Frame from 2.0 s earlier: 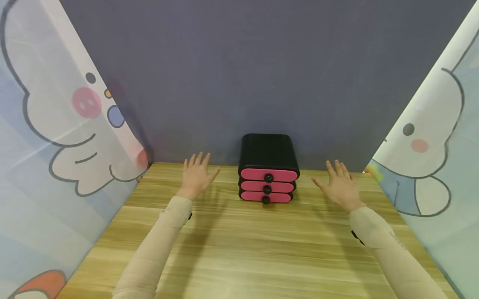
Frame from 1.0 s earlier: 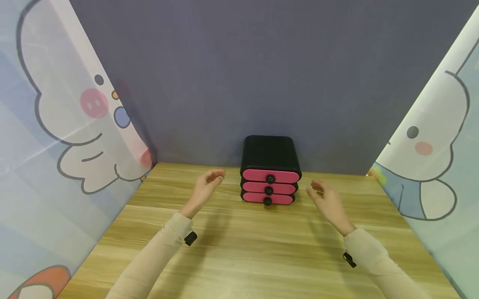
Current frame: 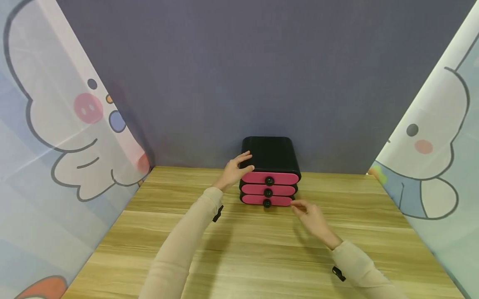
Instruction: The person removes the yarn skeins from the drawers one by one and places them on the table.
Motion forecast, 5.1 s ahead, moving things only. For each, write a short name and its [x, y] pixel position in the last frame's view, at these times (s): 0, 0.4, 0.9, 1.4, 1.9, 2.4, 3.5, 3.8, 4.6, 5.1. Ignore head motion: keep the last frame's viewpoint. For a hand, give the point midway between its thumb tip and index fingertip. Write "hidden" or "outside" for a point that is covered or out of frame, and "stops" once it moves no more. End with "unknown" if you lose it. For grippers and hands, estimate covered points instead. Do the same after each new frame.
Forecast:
pink drawer with black knob: [270, 178] [270, 178] [270, 178] [270, 178] [270, 178] [270, 178] [270, 184] [271, 186] [272, 196] [272, 200]
right hand: [293, 208] [289, 208] [283, 200] [275, 189] [270, 185] [268, 182] [268, 190] [268, 196] [271, 215] [271, 223]

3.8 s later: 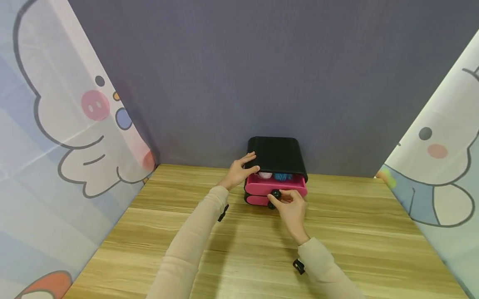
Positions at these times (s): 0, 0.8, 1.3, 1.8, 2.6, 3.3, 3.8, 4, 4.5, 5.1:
pink drawer with black knob: [276, 186] [278, 196] [277, 200] [277, 202] stops
small white yarn ball: [265, 175] [265, 175] [265, 175] [265, 175] [265, 175] [265, 175] [265, 175] [265, 175] [263, 197] [264, 195]
right hand: [274, 196] [276, 216] [276, 223] [275, 227] [276, 229] [286, 223] [280, 197] [271, 193] [261, 192] [260, 196]

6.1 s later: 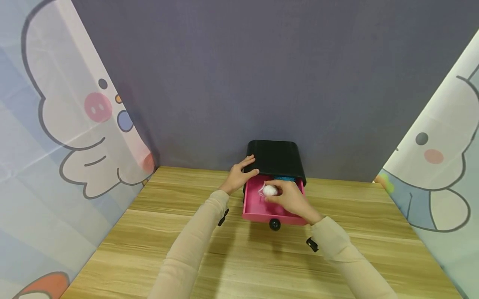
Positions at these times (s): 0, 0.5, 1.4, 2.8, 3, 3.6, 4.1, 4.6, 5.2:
small white yarn ball: [269, 191] [284, 186] [314, 180] [318, 193] [315, 196] [316, 201] stops
right hand: [265, 194] [280, 188] [312, 181] [318, 193] [316, 196] [316, 204] [316, 206] [316, 207] [319, 204]

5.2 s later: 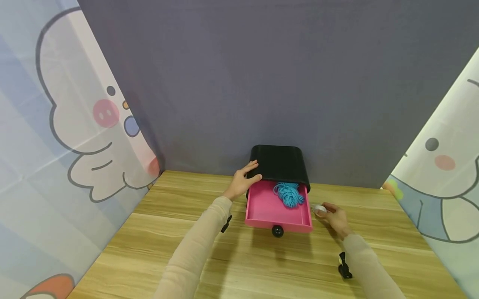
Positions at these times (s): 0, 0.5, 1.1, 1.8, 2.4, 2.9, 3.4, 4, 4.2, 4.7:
blue yarn skein: [289, 194] [289, 194] [289, 194] [289, 194] [286, 194] [281, 192] [275, 193] [271, 196] stops
right hand: [324, 210] [330, 199] [326, 183] [302, 192] [287, 194] [282, 193] [276, 196] [272, 198] stops

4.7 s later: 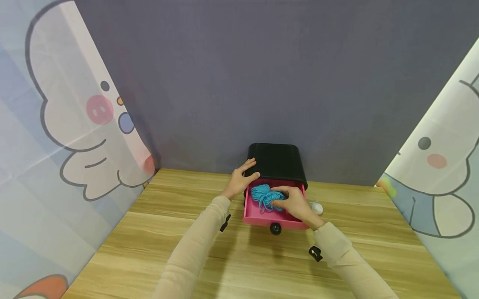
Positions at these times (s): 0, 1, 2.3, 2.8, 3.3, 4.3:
blue yarn skein: [268, 198] [280, 191] [321, 186] [333, 198] [337, 206] [337, 211]
right hand: [271, 199] [284, 193] [331, 187] [341, 201] [345, 210] [346, 218]

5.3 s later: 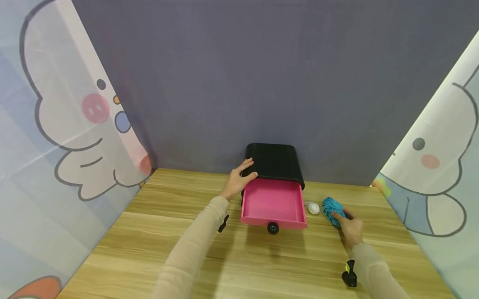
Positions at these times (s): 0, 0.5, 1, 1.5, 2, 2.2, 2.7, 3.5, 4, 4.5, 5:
right hand: [344, 214] [343, 206] [334, 198] [314, 198] [307, 200] [305, 202] [286, 219] [276, 234] [273, 236] [274, 231] [274, 218]

